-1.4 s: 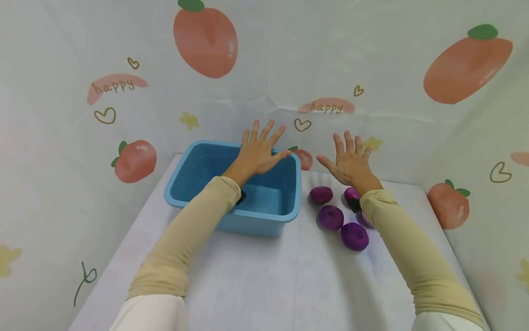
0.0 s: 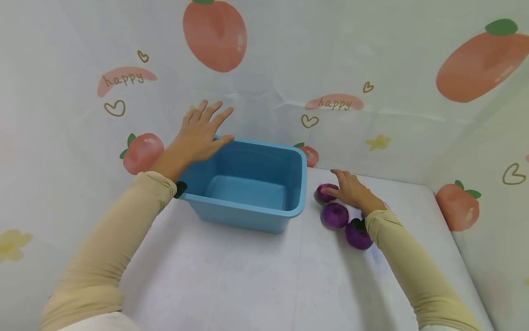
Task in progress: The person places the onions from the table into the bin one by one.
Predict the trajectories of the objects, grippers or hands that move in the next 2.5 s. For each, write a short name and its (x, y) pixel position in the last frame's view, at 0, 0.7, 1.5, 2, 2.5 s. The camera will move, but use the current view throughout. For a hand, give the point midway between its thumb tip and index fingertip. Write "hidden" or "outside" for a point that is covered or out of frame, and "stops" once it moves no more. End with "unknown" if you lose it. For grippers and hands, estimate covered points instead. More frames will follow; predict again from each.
small magenta onion: (326, 193) (325, 193) (325, 192) (329, 179) (323, 152)
left hand: (229, 121) (201, 153) (194, 155) unknown
right hand: (327, 180) (323, 190) (324, 190) (326, 175) (319, 150)

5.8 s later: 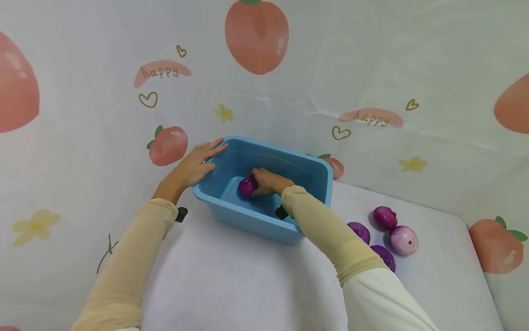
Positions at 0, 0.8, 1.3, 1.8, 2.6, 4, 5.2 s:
small magenta onion: (384, 218) (384, 218) (384, 218) (384, 218) (384, 218) (387, 205) (336, 144)
right hand: (248, 186) (243, 173) (295, 150) (371, 169) (391, 210) (385, 204) (336, 138)

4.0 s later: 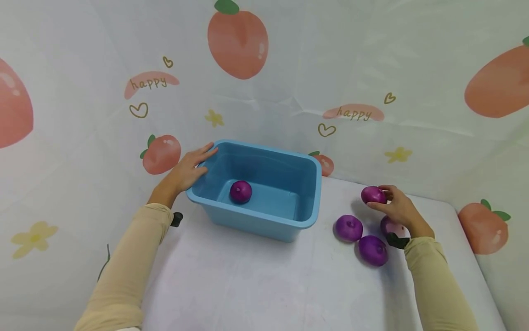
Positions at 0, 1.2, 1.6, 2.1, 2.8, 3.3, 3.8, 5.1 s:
small magenta onion: (374, 196) (317, 140) (273, 145) (240, 158) (229, 174) (227, 191) (225, 195) (230, 201)
right hand: (373, 196) (318, 135) (275, 140) (239, 153) (227, 170) (224, 187) (222, 192) (238, 159)

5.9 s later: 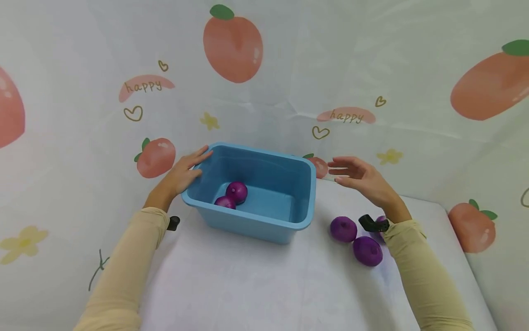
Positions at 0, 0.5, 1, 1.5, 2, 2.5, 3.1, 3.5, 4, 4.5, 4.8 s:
large purple onion: (343, 229) (343, 229) (343, 229) (344, 229) (345, 221) (346, 194) (327, 168) (301, 160) (274, 156) (251, 160) (239, 167)
right hand: (333, 170) (343, 207) (343, 222) (339, 226) (341, 218) (342, 190) (323, 162) (296, 152) (270, 150) (245, 154) (234, 161)

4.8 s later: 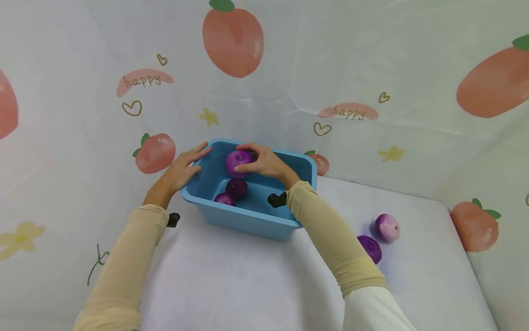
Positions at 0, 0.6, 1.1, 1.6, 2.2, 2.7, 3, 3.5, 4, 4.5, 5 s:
large purple onion: (239, 164) (251, 180) (255, 186) (258, 197) stops
right hand: (234, 158) (243, 177) (248, 182) (248, 184) (241, 171) (271, 164) (299, 170) (346, 206) (356, 230) (352, 250) (350, 247)

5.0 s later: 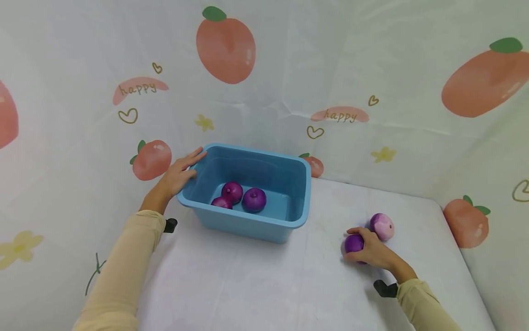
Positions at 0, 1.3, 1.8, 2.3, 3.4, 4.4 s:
large purple onion: (356, 246) (303, 166) (256, 162) (232, 162) (242, 202) (245, 207)
right hand: (345, 246) (293, 164) (250, 158) (228, 156) (237, 201) (229, 186)

